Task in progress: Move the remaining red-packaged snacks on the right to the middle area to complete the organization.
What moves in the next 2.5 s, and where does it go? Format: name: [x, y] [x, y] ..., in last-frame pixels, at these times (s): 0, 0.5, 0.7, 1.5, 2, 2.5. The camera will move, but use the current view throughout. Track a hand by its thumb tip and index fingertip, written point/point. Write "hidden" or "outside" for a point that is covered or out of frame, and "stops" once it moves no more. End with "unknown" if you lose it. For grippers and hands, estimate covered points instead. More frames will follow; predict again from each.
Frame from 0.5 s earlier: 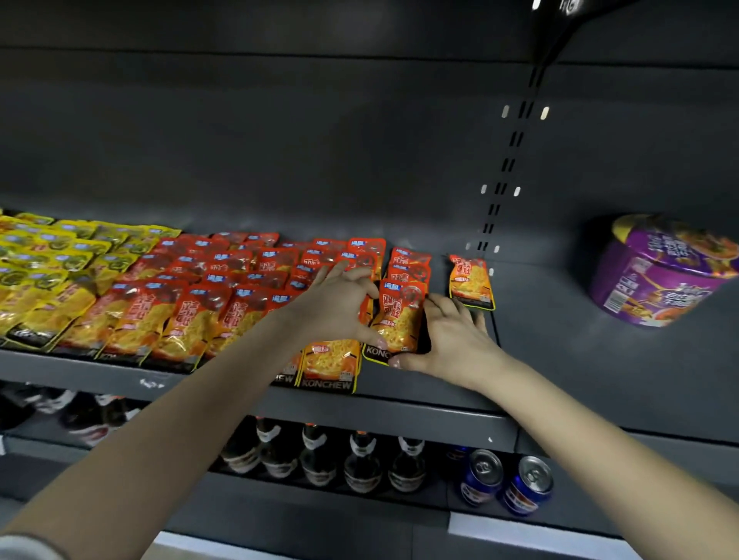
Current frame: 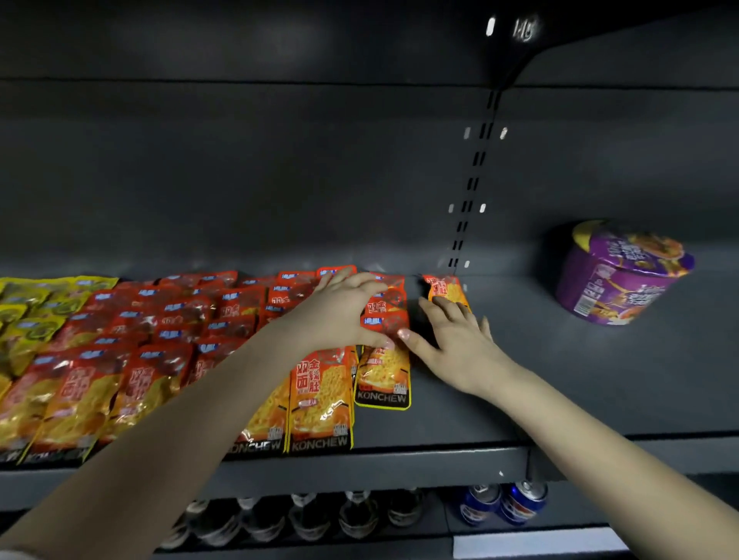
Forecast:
red Konchew snack packet: [449, 298] [446, 301] [446, 304] [455, 312] [408, 359] [387, 389]
left hand: [393, 343]/[389, 278] [426, 318]/[431, 268] [432, 322]/[437, 272] [438, 343]/[439, 261] [388, 393]/[392, 306] [380, 414]/[391, 339]
right hand: [400, 330]/[420, 294] [462, 296]/[462, 270] [466, 300]/[459, 269] [469, 317]/[462, 271] [424, 383]/[411, 322] [395, 423]/[391, 362]

